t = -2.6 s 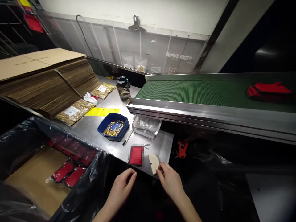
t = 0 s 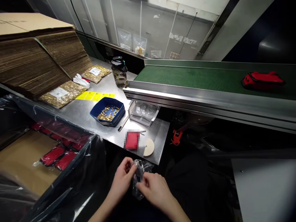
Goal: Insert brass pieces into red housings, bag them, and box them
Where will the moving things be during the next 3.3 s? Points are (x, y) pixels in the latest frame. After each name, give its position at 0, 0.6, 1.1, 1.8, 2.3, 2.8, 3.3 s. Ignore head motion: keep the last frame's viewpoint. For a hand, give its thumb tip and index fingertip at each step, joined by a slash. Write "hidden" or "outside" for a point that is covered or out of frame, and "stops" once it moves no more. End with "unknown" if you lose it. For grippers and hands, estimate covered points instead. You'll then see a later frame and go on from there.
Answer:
red and black plastic housing: (132, 141) (132, 142) (132, 188) (144, 181) (143, 187) (145, 185) (146, 176)
small clear plastic bag: (141, 177) (119, 185) (130, 181) (142, 177) (142, 183) (145, 180) (147, 174)
left hand: (137, 165)/(134, 167) (112, 174)/(113, 180) (126, 170)/(121, 184) (131, 188)/(132, 189) (139, 180)/(136, 184) (146, 195)/(147, 202) (138, 189)/(140, 189)
right hand: (142, 181)/(146, 187) (131, 143)/(130, 149) (140, 200)/(138, 202) (146, 187)/(144, 190) (146, 200)/(145, 200) (150, 200)/(147, 201) (151, 179)/(147, 182)

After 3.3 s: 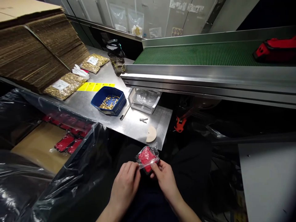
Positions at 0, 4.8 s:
red and black plastic housing: (148, 160) (60, 135)
small clear plastic bag: (148, 157) (60, 135)
red and black plastic housing: (277, 51) (160, 195)
right hand: (151, 161)/(148, 164) (168, 164)/(157, 172)

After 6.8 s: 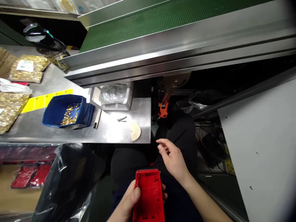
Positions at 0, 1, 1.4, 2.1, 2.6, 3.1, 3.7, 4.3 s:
red and black plastic housing: (149, 195) (123, 214) (122, 215) (140, 204) (146, 202) (151, 202) (149, 204) (145, 205)
small metal nail clipper: (122, 119) (121, 120) (130, 131) (144, 183) (147, 181) (157, 173) (148, 184) (147, 182)
left hand: (139, 186)/(157, 178) outside/(135, 180) (106, 213)/(136, 179) (134, 209)/(145, 171) (148, 208)/(149, 166) (143, 201)/(151, 170) (145, 203)/(154, 172) (139, 202)/(154, 183)
right hand: (161, 146)/(157, 147) (121, 124)/(119, 120) (123, 136)/(126, 134) (143, 188)/(141, 184) (149, 186)/(146, 182) (155, 178)/(154, 176) (149, 187)/(146, 185) (148, 186)/(144, 184)

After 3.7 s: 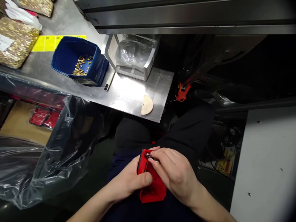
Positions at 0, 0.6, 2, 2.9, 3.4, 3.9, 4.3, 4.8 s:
red and black plastic housing: (152, 176) (148, 176) (119, 154) (142, 145) (159, 149) (167, 147) (158, 147) (152, 144)
small metal nail clipper: (151, 157) (149, 155) (126, 97) stops
left hand: (152, 176)/(161, 149) (145, 173)/(159, 159) (105, 141)/(121, 133) (126, 137)/(139, 131) (145, 155)/(153, 134) (153, 154)/(157, 133) (161, 166)/(156, 132) (155, 157)/(147, 126)
right hand: (153, 161)/(150, 158) (152, 160)/(148, 157) (122, 108)/(124, 100) (153, 139)/(150, 146) (174, 139)/(172, 148) (182, 137)/(177, 147) (160, 143)/(158, 150) (162, 150)/(156, 149)

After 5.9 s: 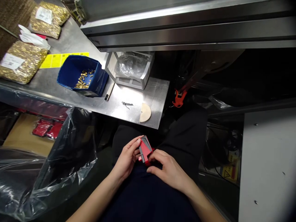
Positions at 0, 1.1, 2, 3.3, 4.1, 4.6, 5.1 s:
red and black plastic housing: (146, 150) (148, 154) (152, 159) (157, 167) (159, 184) (160, 187) (161, 190)
left hand: (142, 139)/(145, 137) (154, 170)/(147, 136) (156, 173)/(151, 139) (161, 190)/(154, 142) (160, 215)/(156, 155) (162, 218)/(156, 156) (162, 218)/(156, 157)
right hand: (148, 170)/(148, 165) (154, 164)/(150, 164) (155, 165)/(152, 154) (157, 176)/(154, 162) (158, 194)/(161, 184) (160, 200)/(156, 180) (161, 203)/(157, 183)

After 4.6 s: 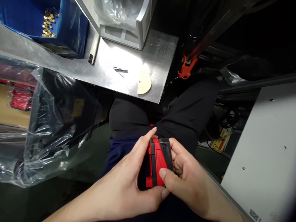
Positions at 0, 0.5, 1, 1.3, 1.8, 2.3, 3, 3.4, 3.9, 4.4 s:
red and black plastic housing: (160, 162) (160, 165) (161, 165) (156, 155) (130, 129) (128, 127) (141, 126) (130, 113) (120, 128) (110, 137)
left hand: (160, 190)/(155, 130) (160, 189)/(155, 131) (161, 190)/(157, 132) (159, 183)/(154, 129) (122, 119)/(127, 118) (121, 122)/(119, 115) (139, 137)/(136, 115) (115, 121)/(128, 111) (114, 137)/(118, 112) (108, 123)/(115, 113)
right hand: (159, 174)/(154, 155) (160, 176)/(155, 158) (160, 174)/(156, 159) (154, 166)/(151, 150) (138, 152)/(135, 140) (142, 140)/(134, 137) (147, 116)/(141, 114) (133, 118)/(128, 113) (124, 138)/(123, 118) (133, 94)/(138, 96)

